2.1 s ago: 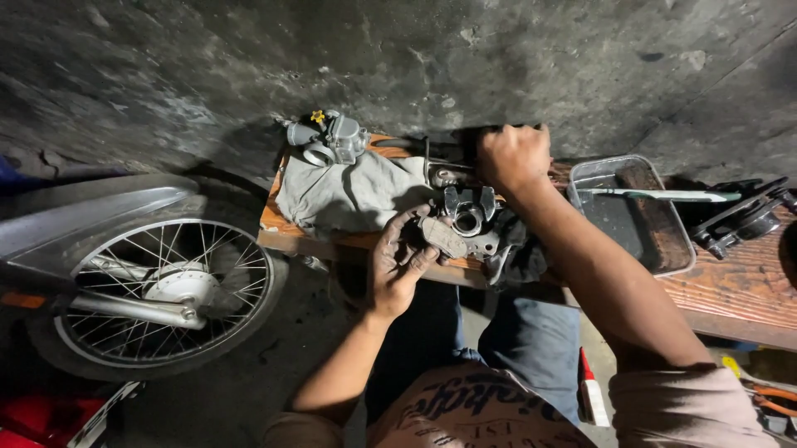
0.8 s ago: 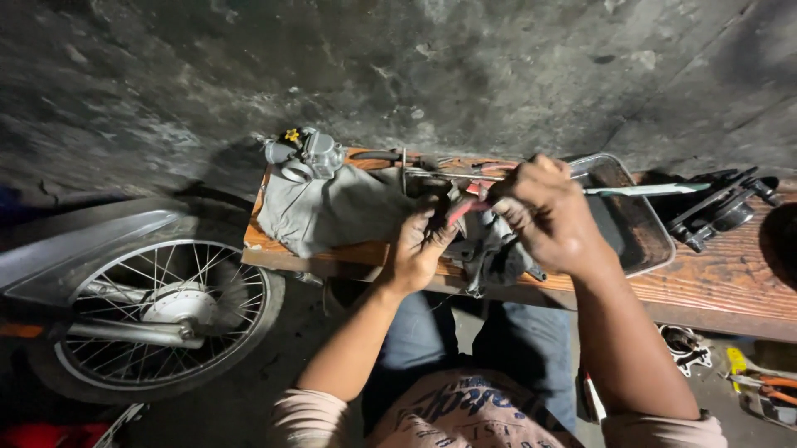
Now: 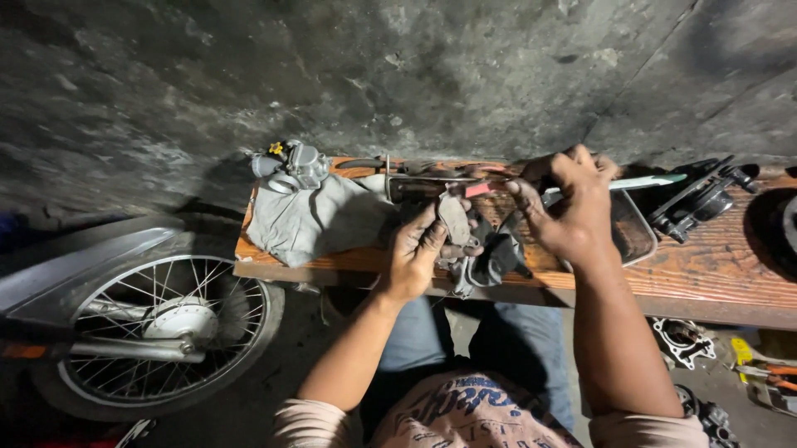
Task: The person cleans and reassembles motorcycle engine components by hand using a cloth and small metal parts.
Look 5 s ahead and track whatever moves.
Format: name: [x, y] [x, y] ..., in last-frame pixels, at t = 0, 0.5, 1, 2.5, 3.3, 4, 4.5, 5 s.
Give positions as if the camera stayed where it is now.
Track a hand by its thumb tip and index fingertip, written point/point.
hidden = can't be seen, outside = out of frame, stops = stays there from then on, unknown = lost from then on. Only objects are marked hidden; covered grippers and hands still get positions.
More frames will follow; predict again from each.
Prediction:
thin red-tipped scraping tool: [494, 187] [485, 208] [470, 221] [490, 223] [481, 228] [498, 210] [502, 207] [507, 207]
left hand: [447, 221]/[462, 199] [449, 233]/[455, 225] [457, 231]/[467, 220] [451, 222]/[450, 192] [465, 205]/[467, 193] [451, 210]/[464, 198] [448, 209]/[460, 197] [446, 208]/[452, 194]
right hand: [510, 192]/[525, 187] [505, 208]/[523, 205] [493, 218]/[505, 217] [506, 220]/[526, 222] [503, 227]/[523, 230] [529, 229]/[548, 217] [524, 218]/[540, 211] [528, 211]/[542, 218]

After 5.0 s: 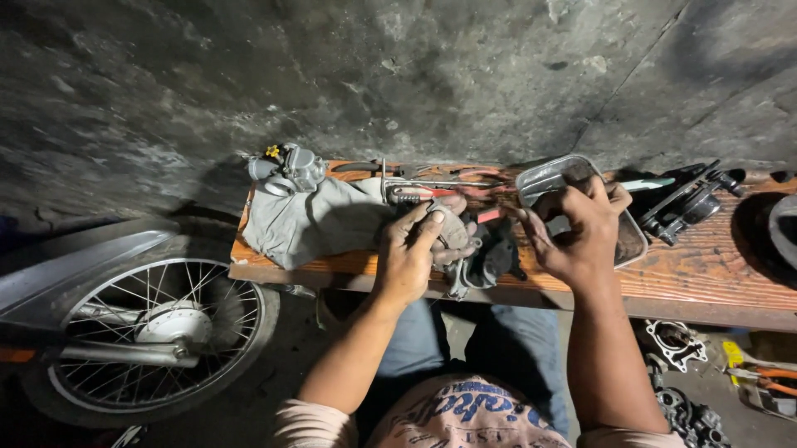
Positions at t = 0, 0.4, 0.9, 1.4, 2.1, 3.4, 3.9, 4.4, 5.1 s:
small oval brake pad: [452, 229] [449, 229] [451, 227] [450, 225] [451, 231] [459, 240] [462, 240] [458, 243] [428, 232]
thin red-tipped scraping tool: [506, 212] [507, 220] [514, 218] [505, 222] [485, 230] [528, 206] [481, 228] [496, 221] [499, 183]
left hand: [445, 212]/[451, 199] [445, 210]/[451, 194] [441, 207]/[449, 192] [442, 209]/[448, 193] [457, 220]/[466, 209] [442, 224]/[459, 206] [466, 262]/[461, 223] [463, 262]/[462, 231] [438, 246]/[430, 204]
right hand: [526, 216]/[540, 223] [531, 222]/[542, 226] [534, 219]/[544, 225] [532, 226]/[542, 231] [514, 244]/[532, 233] [547, 206]/[575, 221] [507, 230]/[525, 234] [527, 225]/[537, 231] [530, 215]/[544, 190]

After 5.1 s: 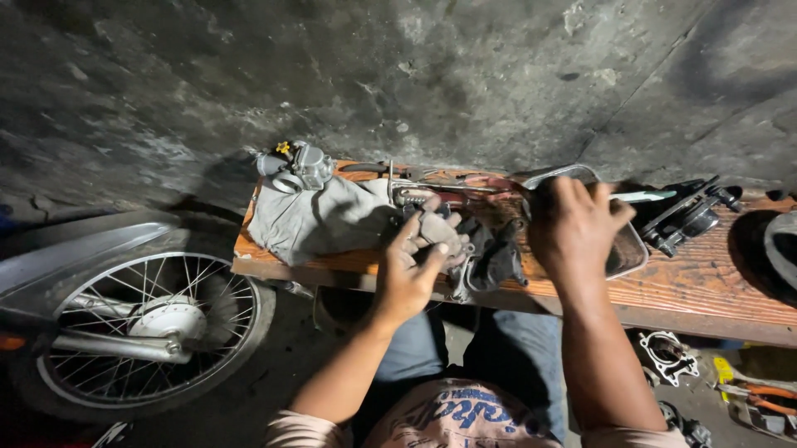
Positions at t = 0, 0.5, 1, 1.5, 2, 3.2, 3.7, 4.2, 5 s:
small oval brake pad: [440, 231] [412, 217] [417, 228] [435, 241] [438, 250] [432, 238] stops
thin red-tipped scraping tool: [508, 189] [472, 186] [495, 198] stops
left hand: [449, 246]/[443, 204] [397, 226]/[387, 183] [402, 234]/[388, 192] [422, 256]/[413, 212] [422, 259]/[408, 226] [415, 252]/[399, 227] [414, 247]/[399, 226] stops
right hand: [538, 222]/[553, 198] [477, 209]/[479, 184] [461, 259]/[466, 239] [471, 248]/[473, 243] [473, 251]/[475, 244] [467, 232]/[468, 223] [463, 229]/[465, 220] stops

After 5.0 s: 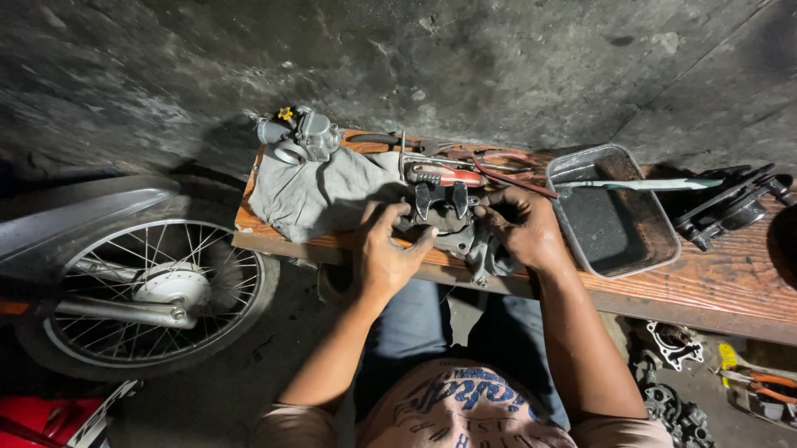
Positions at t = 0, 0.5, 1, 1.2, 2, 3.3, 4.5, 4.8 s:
metal brake caliper: [442, 212] [442, 212] [442, 212] [442, 212] [430, 220] [457, 214] [472, 222] [472, 222]
dark dirty rag: [498, 255] [498, 255] [498, 255] [498, 255] [491, 247] [491, 229] [506, 219] [511, 222]
left hand: [429, 232]/[408, 213] [431, 243]/[409, 215] [433, 250]/[421, 232] [433, 250]/[424, 233] [451, 260]/[419, 209] [438, 219]/[436, 186] [539, 271]/[553, 259] [534, 278]/[544, 279]
right hand: [478, 211]/[479, 206] [480, 212]/[482, 208] [482, 212]/[485, 209] [479, 220]/[483, 222] [478, 282]/[494, 250] [476, 255]/[485, 219] [561, 289]/[570, 262] [561, 289]/[561, 279]

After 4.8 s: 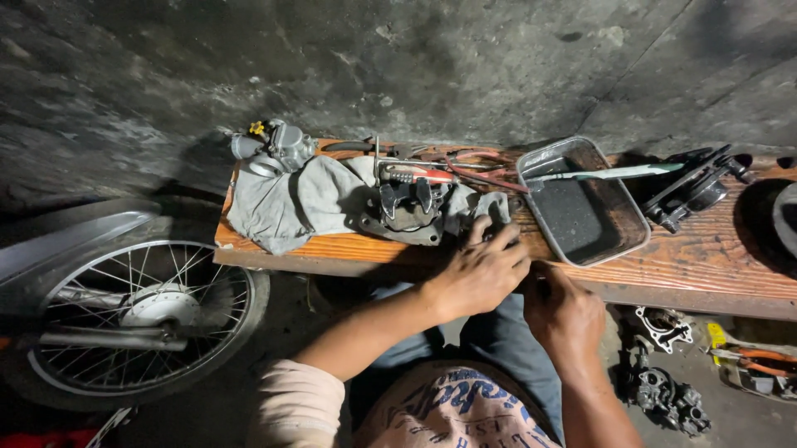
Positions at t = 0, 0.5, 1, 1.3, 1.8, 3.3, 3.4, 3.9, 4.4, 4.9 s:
brake pad with long eyelet arm: hidden hidden [493, 220] [482, 220] [444, 217] [430, 152] [432, 145] [439, 124] [437, 128] [437, 130]
thin red-tipped scraping tool: [487, 179] [487, 179] [487, 179] [487, 179] [475, 165] [501, 112] [487, 122] [461, 168] [479, 141] [485, 133]
left hand: [506, 267]/[516, 267] [520, 266]/[529, 259] [464, 206]/[469, 198] [450, 206]/[454, 199] [418, 215]/[418, 203] [398, 156]/[398, 144] [409, 148]/[409, 134] [406, 127]/[409, 114] [405, 135]/[408, 122] [405, 140]/[406, 128]
right hand: [533, 275]/[532, 266] [540, 285]/[544, 281] [521, 253]/[534, 223] [525, 239]/[529, 219] [518, 208]/[523, 194] [505, 151]/[510, 111] [502, 165]/[499, 119] [480, 218]/[464, 172] [490, 182]/[482, 141] [494, 175]/[488, 129]

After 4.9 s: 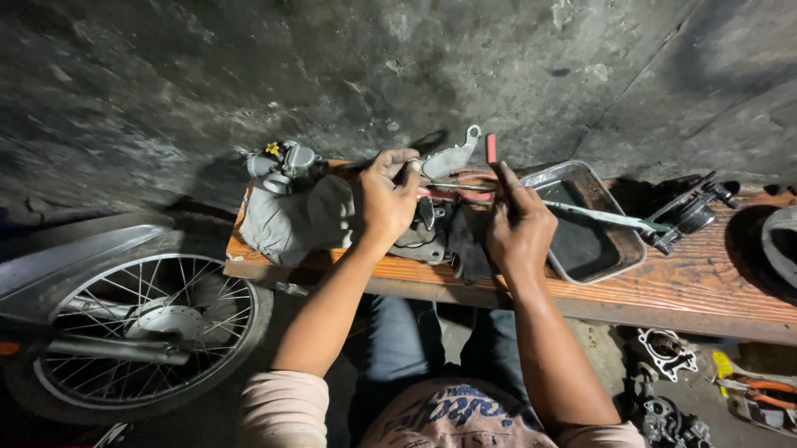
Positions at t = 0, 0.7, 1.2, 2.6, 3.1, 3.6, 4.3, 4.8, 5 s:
brake pad with long eyelet arm: [448, 159] [455, 164] [445, 172] [449, 161] [443, 160] [439, 167] [439, 182] [452, 171] [437, 176]
thin red-tipped scraping tool: [493, 163] [439, 185] [475, 171] [438, 192] [449, 188] [478, 166] [464, 173] [436, 192] [477, 175]
left hand: [418, 168]/[419, 156] [420, 172]/[422, 160] [416, 172]/[419, 159] [411, 170]/[411, 160] [410, 169]/[408, 160] [411, 176]/[411, 163] [408, 186]/[412, 175] [410, 181]/[410, 174] [405, 184]/[405, 174]
right hand: [502, 202]/[496, 159] [455, 219]/[443, 186] [479, 199]/[476, 166] [450, 228]/[438, 195] [461, 227]/[453, 194] [486, 211]/[482, 170] [476, 214]/[466, 174] [450, 231]/[438, 196] [490, 212]/[480, 179]

